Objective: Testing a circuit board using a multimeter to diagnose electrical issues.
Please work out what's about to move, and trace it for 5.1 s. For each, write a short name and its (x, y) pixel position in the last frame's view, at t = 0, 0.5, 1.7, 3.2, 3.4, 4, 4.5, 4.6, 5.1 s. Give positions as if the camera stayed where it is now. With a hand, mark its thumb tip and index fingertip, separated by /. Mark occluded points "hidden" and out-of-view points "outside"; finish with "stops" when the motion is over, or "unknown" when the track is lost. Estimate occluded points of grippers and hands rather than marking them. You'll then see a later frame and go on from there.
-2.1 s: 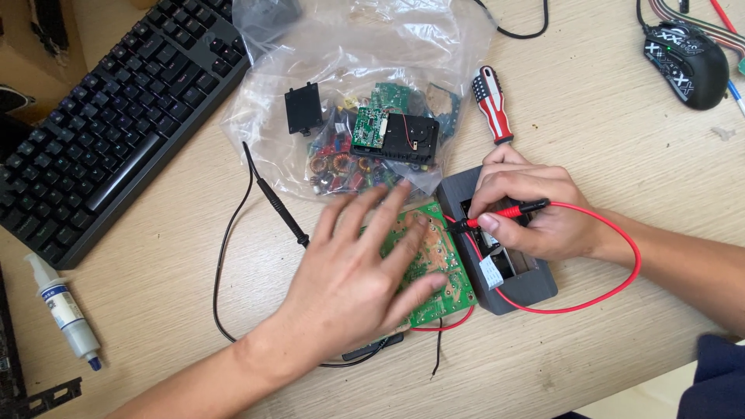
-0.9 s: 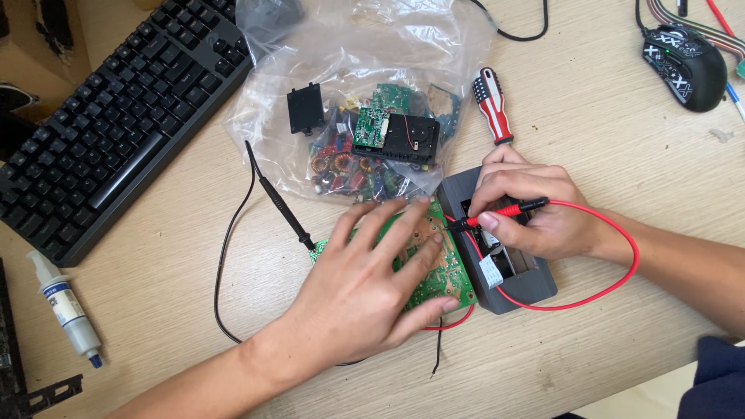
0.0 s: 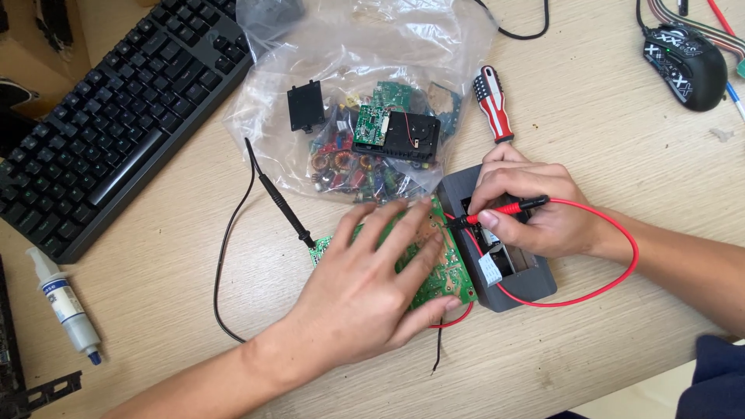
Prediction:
red multimeter probe: (501, 212) (500, 211) (500, 212) (503, 210) (502, 212) (496, 214) (488, 219) (484, 220) (475, 223)
left hand: (457, 298)/(431, 240) (454, 285)/(427, 225) (462, 301)/(427, 222) (453, 317)/(432, 225) (453, 316)/(421, 217) (454, 315)/(416, 217) (453, 315)/(413, 217) (457, 314)/(413, 218) (448, 316)/(411, 214)
right hand: (479, 218)/(474, 215) (478, 217)/(473, 214) (479, 217)/(473, 214) (481, 215)/(475, 210) (480, 217)/(474, 212) (473, 219)/(466, 217) (467, 223)/(459, 218) (464, 226)/(455, 219) (461, 233)/(445, 220)

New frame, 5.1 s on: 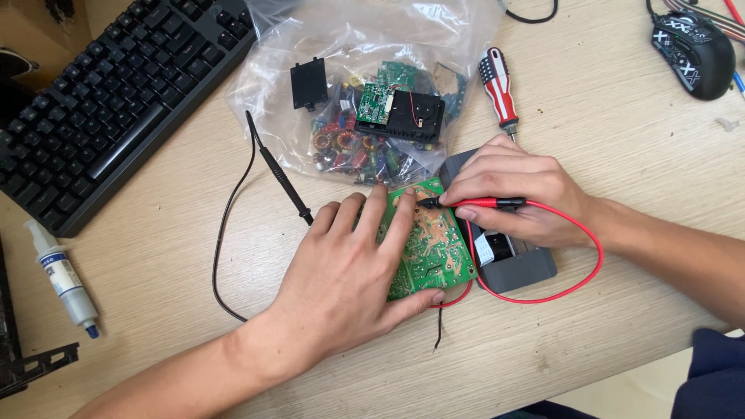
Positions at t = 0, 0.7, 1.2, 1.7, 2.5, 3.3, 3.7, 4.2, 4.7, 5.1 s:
red multimeter probe: (475, 203) (468, 200) (464, 202) (463, 198) (480, 191) (472, 204) (470, 223) (474, 227) (474, 235) (471, 243)
right hand: (461, 213)/(445, 200) (456, 213)/(441, 198) (455, 218)/(436, 202) (455, 205)/(442, 192) (463, 193)/(456, 191) (459, 211)/(445, 204) (456, 230)/(444, 225) (461, 235)/(449, 231) (459, 243)/(449, 240) (459, 252)/(446, 248)

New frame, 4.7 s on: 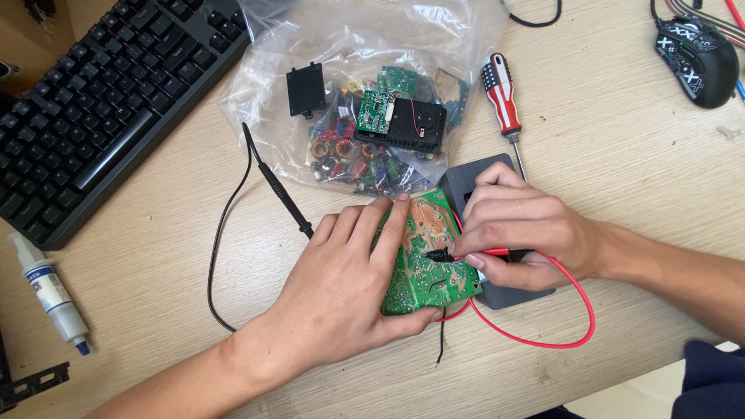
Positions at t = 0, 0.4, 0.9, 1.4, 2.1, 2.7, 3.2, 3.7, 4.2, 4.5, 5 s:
red multimeter probe: (480, 253) (476, 260) (477, 271) (477, 274) (483, 254) (492, 222) (500, 213) stops
left hand: (441, 317)/(406, 200) (441, 316)/(406, 199) (442, 317)/(406, 199) (442, 317)/(407, 199) (459, 307)/(418, 189) (458, 305)/(417, 192) (459, 308)/(424, 210) (458, 307)/(426, 211) (459, 307)/(430, 214) (458, 307)/(435, 213) (457, 305)/(434, 209)
right hand: (465, 260)/(453, 256) (464, 270)/(450, 264) (462, 281)/(448, 275) (463, 284)/(450, 280) (467, 265)/(458, 260) (476, 228)/(468, 228) (482, 212)/(477, 218) stops

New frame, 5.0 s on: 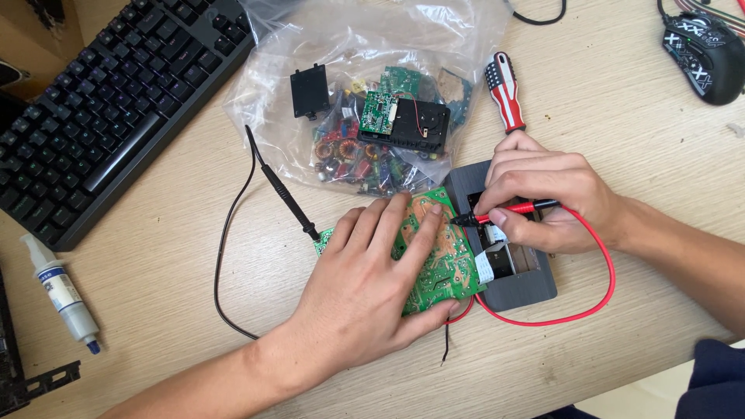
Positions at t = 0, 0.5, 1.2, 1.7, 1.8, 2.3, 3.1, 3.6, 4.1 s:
red multimeter probe: (503, 213) (502, 212) (502, 213) (501, 213) (500, 213) (498, 213) (496, 253) (485, 268) (493, 257)
left hand: (461, 305)/(436, 209) (463, 308)/(423, 205) (462, 308)/(430, 221) (461, 307)/(424, 211) (461, 307)/(420, 207) (461, 306)/(416, 203) (454, 287)/(435, 230) (192, 87)/(200, 111) (218, 74)/(227, 24)
right hand: (485, 215)/(480, 217) (486, 213)/(479, 216) (486, 214)/(477, 214) (486, 213)/(475, 214) (485, 214)/(475, 214) (485, 214)/(474, 214) (473, 262)/(468, 256) (465, 280)/(457, 263) (470, 270)/(464, 261)

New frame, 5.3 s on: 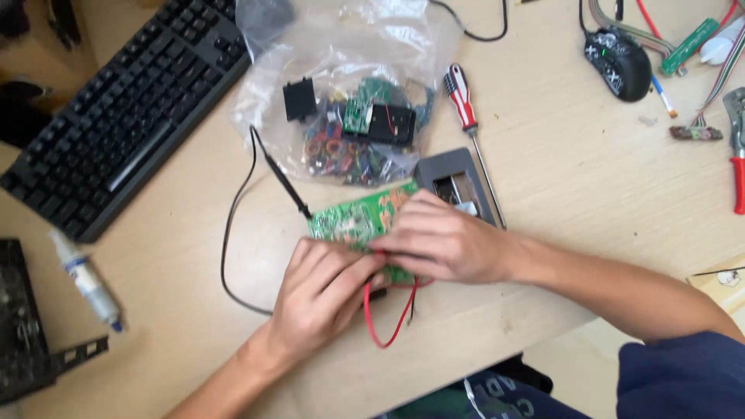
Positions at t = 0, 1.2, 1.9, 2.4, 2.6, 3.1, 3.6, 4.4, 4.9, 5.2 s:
red multimeter probe: (378, 256) (327, 240) (322, 245) (324, 242) (329, 241) (337, 238) (336, 239) (332, 242) stops
left hand: (378, 279)/(378, 262) (337, 238)/(342, 233) (332, 241)/(336, 238) (334, 237)/(339, 235) (339, 238)/(344, 233) (344, 238)/(350, 230) (344, 237)/(350, 228) (342, 238)/(345, 235) stops
right hand: (387, 260)/(375, 244) (408, 272)/(382, 184) (407, 272)/(382, 187) stops

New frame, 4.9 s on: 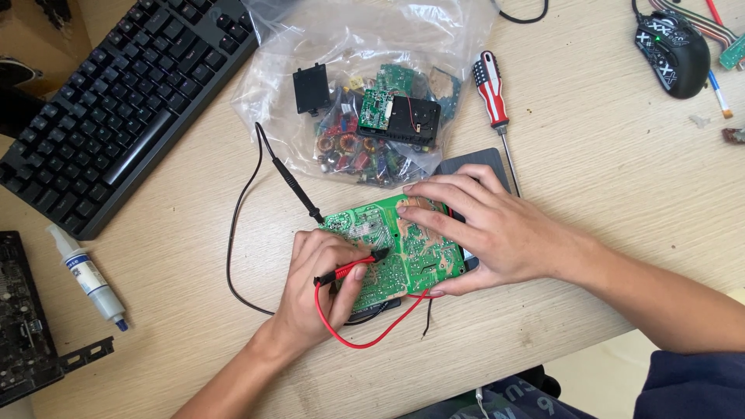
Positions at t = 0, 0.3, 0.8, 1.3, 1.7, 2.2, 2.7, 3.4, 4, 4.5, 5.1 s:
red multimeter probe: (350, 268) (345, 271) (344, 270) (346, 270) (356, 270) (350, 270) (363, 272) (366, 280) (362, 272) (363, 280) (368, 288)
black patterned computer mouse: (673, 55) (673, 55) (673, 55) (673, 55) (673, 55) (673, 55) (653, 62) (652, 57) (656, 50) stops
left hand: (361, 265)/(363, 260) (358, 268)/(360, 263) (358, 267)/(359, 262) (359, 267)/(361, 262) (368, 269)/(370, 260) (362, 269)/(362, 262) (376, 274)/(376, 260) (377, 284)/(382, 267) (373, 276)/(381, 262) (375, 282)/(382, 266) (377, 290)/(387, 273)
right hand: (428, 298)/(403, 211) (428, 298)/(403, 211) (428, 298)/(402, 211) (428, 299)/(403, 212) (428, 296)/(403, 212) (509, 154)/(504, 99) (633, 60)/(642, 18) (633, 63)/(634, 32) (636, 48)/(641, 18) stops

